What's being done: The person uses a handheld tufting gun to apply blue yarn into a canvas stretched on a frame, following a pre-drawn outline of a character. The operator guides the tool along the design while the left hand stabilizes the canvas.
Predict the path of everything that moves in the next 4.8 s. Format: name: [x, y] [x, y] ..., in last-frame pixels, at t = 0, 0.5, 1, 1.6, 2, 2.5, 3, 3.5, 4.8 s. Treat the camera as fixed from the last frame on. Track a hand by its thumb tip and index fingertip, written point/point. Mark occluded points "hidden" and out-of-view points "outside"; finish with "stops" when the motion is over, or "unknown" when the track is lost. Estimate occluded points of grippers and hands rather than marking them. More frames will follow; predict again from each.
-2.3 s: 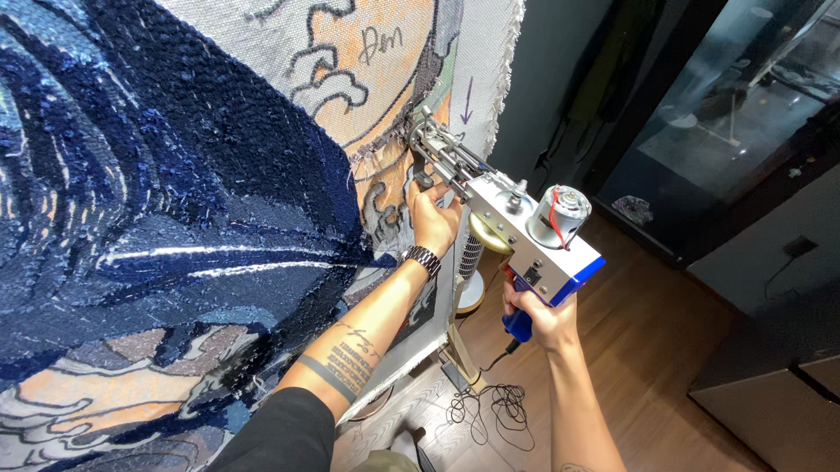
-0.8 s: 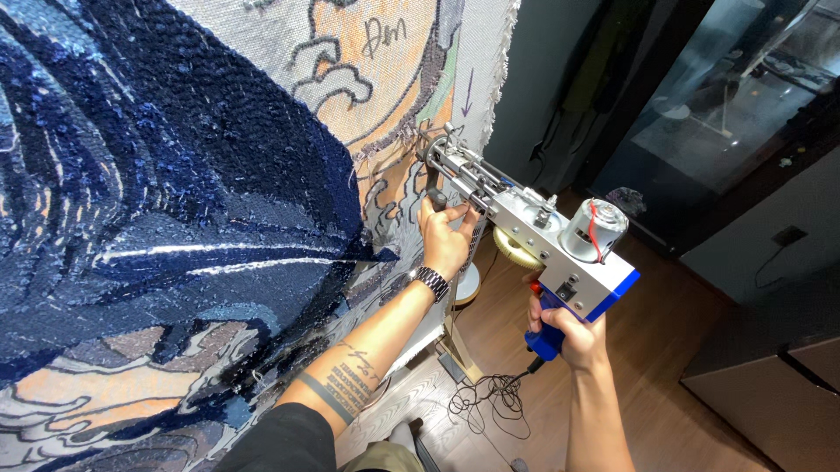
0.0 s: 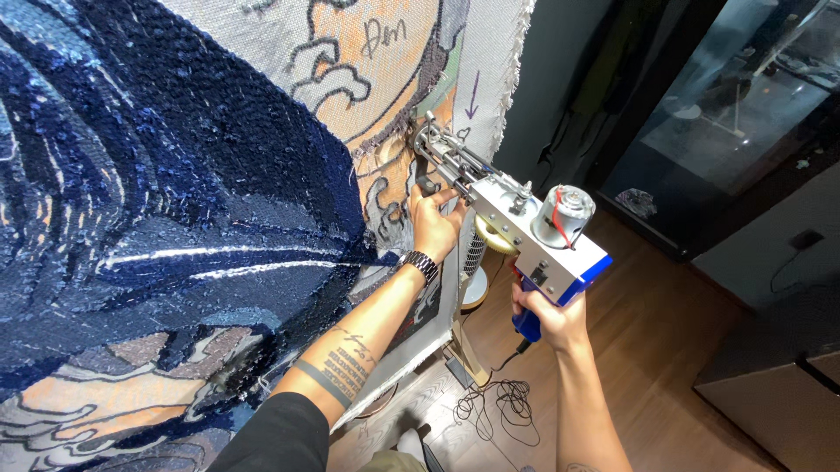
silver and blue tufting gun: [525, 232] [528, 231] [542, 238] [561, 258] [556, 253] [549, 249] [560, 255] [555, 249] [538, 236]
left hand: [462, 208]/[458, 199] [462, 208]/[456, 191] [473, 214]/[461, 203] [491, 227]/[475, 214] [487, 228]/[473, 215] [482, 225]/[469, 211] [489, 231]/[475, 216] [487, 227]/[472, 213] [478, 210]/[458, 185]
right hand: [520, 294]/[514, 280] [520, 293]/[517, 285] [536, 302]/[532, 292] [555, 329]/[550, 321] [550, 325]/[545, 317] [543, 319]/[538, 307] [553, 328]/[547, 314] [549, 320]/[543, 302] [528, 296]/[526, 298]

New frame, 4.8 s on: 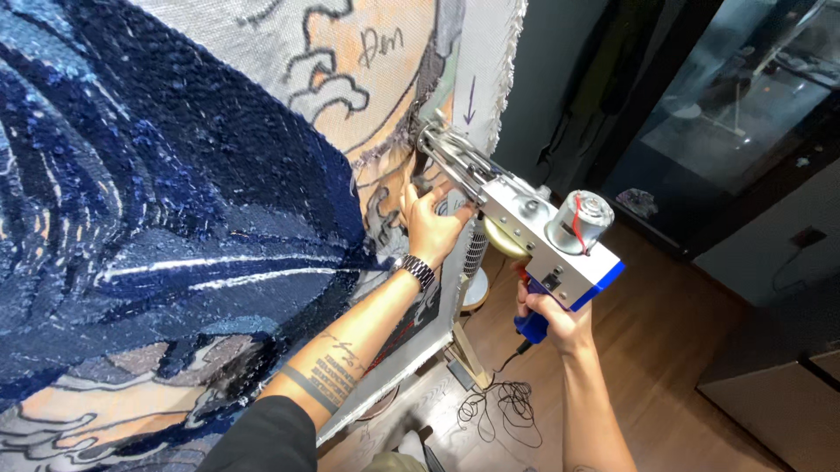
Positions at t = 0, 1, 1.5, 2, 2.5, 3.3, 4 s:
silver and blue tufting gun: [533, 236] [562, 255] [556, 253] [529, 236] [529, 235] [567, 252] [556, 256]
left hand: [473, 210]/[454, 185] [488, 225]/[481, 223] [482, 226]/[476, 222] [464, 210]/[457, 201] [471, 205]/[453, 185] [491, 214]/[483, 211] [484, 229]/[477, 225]
right hand: [522, 296]/[521, 298] [556, 329]/[547, 309] [551, 325]/[542, 307] [521, 298]/[517, 284] [521, 294]/[517, 287] [558, 323]/[548, 307] [549, 329]/[542, 310]

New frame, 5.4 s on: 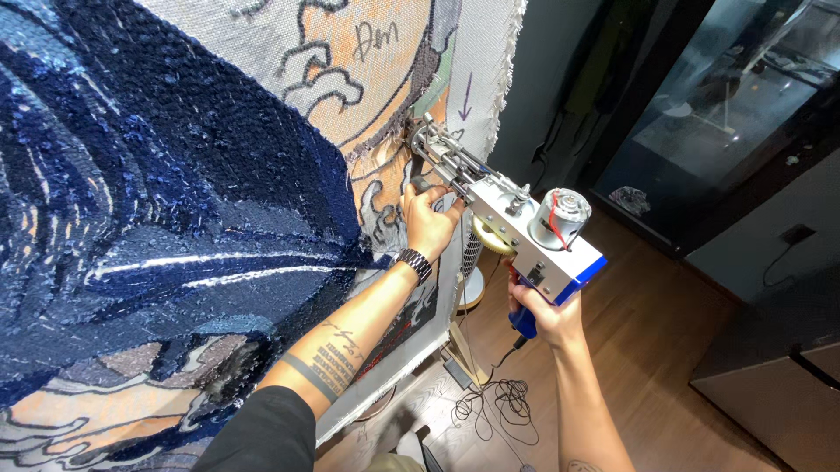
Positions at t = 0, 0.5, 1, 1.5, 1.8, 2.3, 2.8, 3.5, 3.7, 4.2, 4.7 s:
silver and blue tufting gun: [521, 232] [525, 238] [526, 237] [530, 235] [536, 241] [572, 267] [588, 272] [551, 262] [547, 258] [539, 242] [526, 233]
left hand: [460, 205]/[451, 194] [468, 209]/[451, 192] [466, 212]/[444, 190] [469, 203]/[445, 179] [475, 207]/[458, 188] [502, 221]/[493, 213] [445, 195]/[435, 134] [411, 197]/[416, 151] [411, 196]/[413, 152] [420, 215]/[411, 204] [432, 198]/[425, 214]
right hand: [513, 287]/[510, 283] [516, 291]/[512, 290] [513, 290]/[511, 294] [518, 288]/[513, 294] [522, 298]/[520, 305] [559, 334]/[551, 338] [582, 336]/[574, 322] [542, 327]/[536, 321] [540, 323]/[533, 314] [535, 304]/[527, 285] [517, 290]/[511, 277]

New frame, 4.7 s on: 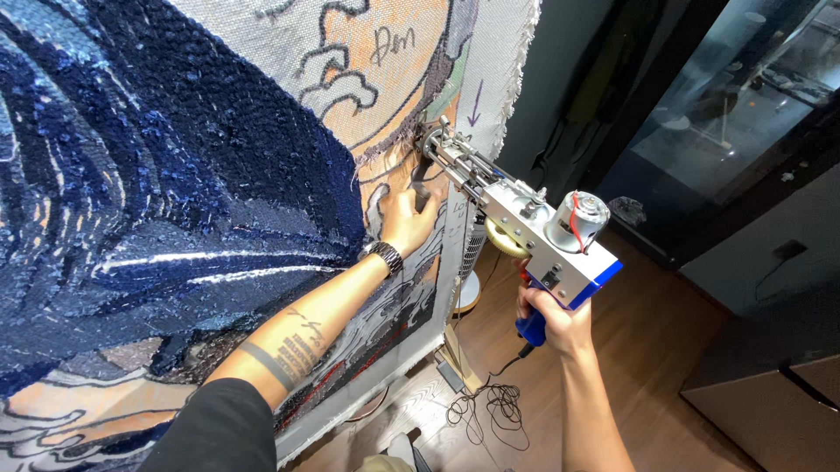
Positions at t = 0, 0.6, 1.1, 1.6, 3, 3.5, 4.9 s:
silver and blue tufting gun: [533, 235] [534, 231] [555, 242] [582, 267] [568, 252] [561, 242] [558, 236]
left hand: [439, 196]/[432, 213] [431, 187]/[424, 207] [462, 212]/[427, 195] [503, 218]/[499, 213] [493, 231]/[490, 223] [484, 233]/[482, 226] [494, 212]/[477, 194]
right hand: [524, 290]/[519, 277] [525, 289]/[522, 289] [547, 310]/[542, 307] [577, 342]/[561, 307] [564, 322]/[551, 293] [558, 313]/[545, 283] [550, 306]/[539, 293]

